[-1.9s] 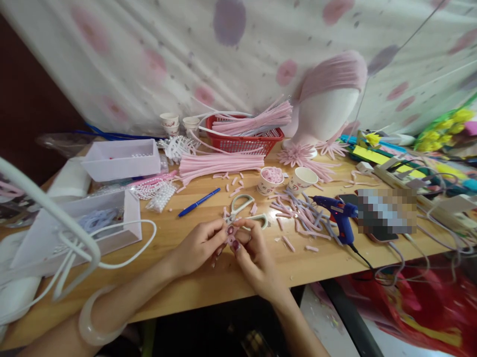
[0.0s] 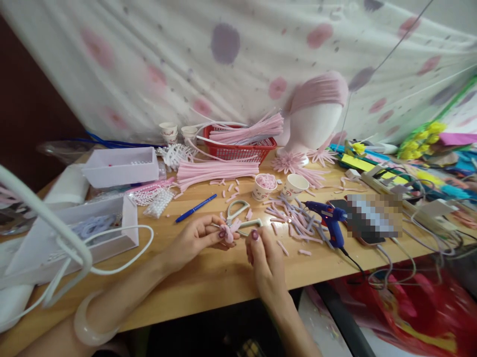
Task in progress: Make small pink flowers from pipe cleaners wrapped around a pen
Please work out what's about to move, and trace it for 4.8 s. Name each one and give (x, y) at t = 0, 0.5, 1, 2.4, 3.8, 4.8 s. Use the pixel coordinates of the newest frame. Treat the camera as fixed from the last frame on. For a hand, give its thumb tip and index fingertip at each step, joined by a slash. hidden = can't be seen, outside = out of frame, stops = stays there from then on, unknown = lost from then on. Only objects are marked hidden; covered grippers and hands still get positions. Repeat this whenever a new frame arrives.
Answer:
small pink pipe cleaner flower: (228, 233) (229, 232) (230, 231) (232, 231) (239, 239) (235, 245)
left hand: (230, 233)/(228, 231) (230, 231)/(229, 239) (230, 233)/(227, 241) (220, 244)/(233, 238) (232, 246)/(235, 250) (226, 251)/(230, 258)

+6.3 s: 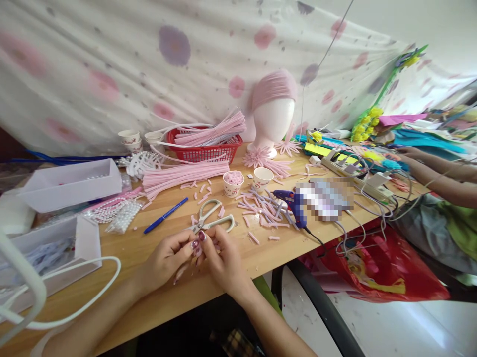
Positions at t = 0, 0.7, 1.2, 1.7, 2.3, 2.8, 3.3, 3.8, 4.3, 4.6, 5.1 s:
small pink pipe cleaner flower: (199, 244) (203, 237) (200, 240) (197, 241) (194, 238) (196, 241) (196, 241) (198, 234) (193, 245) (187, 244) (195, 240)
left hand: (200, 242)/(195, 259) (200, 237)/(200, 243) (196, 236)/(199, 242) (197, 237)/(198, 239) (189, 236)/(196, 235) (190, 241)/(195, 246) (200, 240)/(196, 251) (195, 235)/(199, 239) (196, 245)/(198, 249) (190, 240)/(194, 249) (194, 235)/(195, 240)
right hand: (201, 236)/(200, 247) (208, 225)/(207, 237) (206, 230)/(211, 246) (200, 239)/(200, 246) (196, 227)/(200, 234) (199, 237)/(202, 232) (203, 240)/(204, 243) (208, 238)/(203, 233) (207, 243)/(201, 254) (204, 242)/(198, 251) (199, 236)/(200, 249)

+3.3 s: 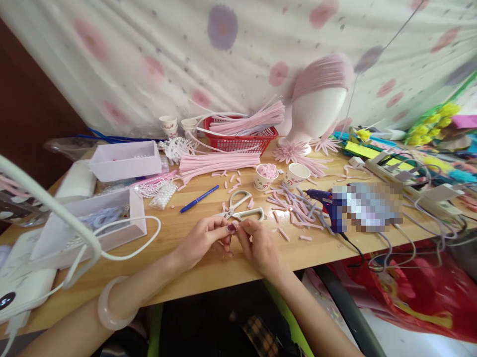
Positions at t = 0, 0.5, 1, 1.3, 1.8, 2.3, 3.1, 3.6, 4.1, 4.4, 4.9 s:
small pink pipe cleaner flower: (233, 227) (235, 221) (231, 231) (229, 229) (233, 226) (231, 224) (231, 218) (230, 225) (231, 223) (236, 230) (238, 228)
left hand: (239, 227)/(233, 237) (234, 221)/(236, 226) (237, 231)/(236, 235) (233, 225)/(233, 234) (233, 221)/(233, 226) (230, 215)/(230, 222) (235, 220)/(232, 226) (231, 221)/(228, 225) (231, 221)/(233, 221) (235, 226)/(235, 229) (236, 225)/(234, 230)
right hand: (239, 228)/(240, 230) (244, 227)/(238, 221) (244, 231)/(236, 241) (240, 230)/(233, 237) (237, 224)/(237, 235) (238, 220)/(235, 236) (238, 218)/(237, 228) (238, 223)/(237, 232) (240, 220)/(241, 231) (240, 219)/(242, 238) (243, 218)/(247, 232)

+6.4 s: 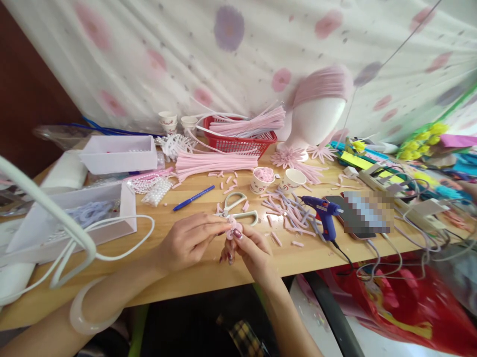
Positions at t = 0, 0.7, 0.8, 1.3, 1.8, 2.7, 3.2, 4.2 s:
small pink pipe cleaner flower: (234, 230) (227, 228) (228, 229) (224, 224) (225, 221) (225, 223) (218, 219) (221, 221)
left hand: (216, 231)/(235, 229) (216, 242)/(229, 234) (218, 237)/(229, 233) (223, 222)/(223, 229) (222, 213)/(222, 225) (224, 218)/(223, 227) (221, 212)/(218, 214) (229, 221)/(227, 226)
right hand: (236, 232)/(232, 246) (230, 222)/(230, 234) (233, 222)/(230, 233) (229, 220)/(225, 228) (228, 221)/(223, 220) (235, 222)/(224, 220) (226, 233)/(220, 212) (236, 227)/(223, 221)

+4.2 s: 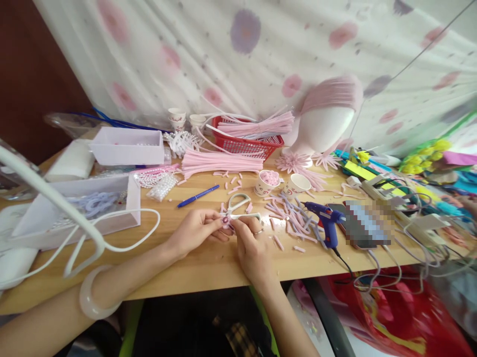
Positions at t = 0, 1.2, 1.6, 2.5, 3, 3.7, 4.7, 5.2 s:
left hand: (235, 221)/(232, 226) (234, 223)/(232, 223) (231, 219)/(229, 218) (231, 213)/(230, 216) (231, 214)/(230, 219) (228, 219)/(231, 221) (227, 219)/(227, 230) (230, 217)/(232, 226)
right hand: (241, 228)/(228, 221) (242, 229)/(228, 222) (328, 240)/(320, 232) (345, 337)/(328, 316) (264, 274)/(262, 256) (240, 225)/(231, 220) (232, 225)/(234, 240) (238, 219)/(233, 230)

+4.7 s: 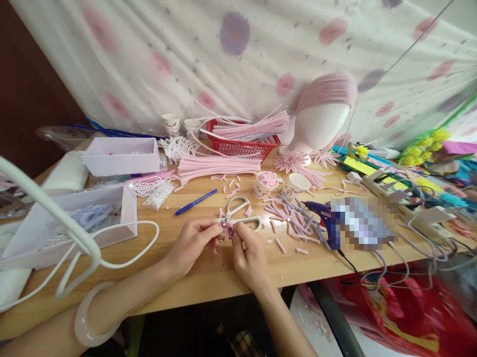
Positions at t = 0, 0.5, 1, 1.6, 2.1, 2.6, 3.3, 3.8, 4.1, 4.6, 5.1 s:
small pink pipe cleaner flower: (227, 228) (227, 226) (228, 229) (227, 229) (226, 225) (227, 228) (228, 224) (229, 223) (227, 226) (224, 226) (204, 237)
left hand: (225, 225)/(225, 236) (227, 223)/(230, 232) (229, 225)/(231, 237) (231, 225)/(231, 236) (226, 220)/(230, 228) (228, 224)/(232, 230) (228, 226)/(230, 226) (226, 222)/(229, 226) (229, 224)/(228, 229) (218, 214)/(225, 221) (230, 232)/(248, 238)
right hand: (229, 232)/(232, 246) (235, 225)/(231, 237) (239, 226)/(231, 240) (235, 225)/(229, 241) (234, 224)/(233, 243) (233, 226)/(233, 243) (235, 219)/(228, 237) (246, 220)/(230, 239) (227, 231)/(230, 243) (233, 231)/(221, 239) (221, 247)/(209, 261)

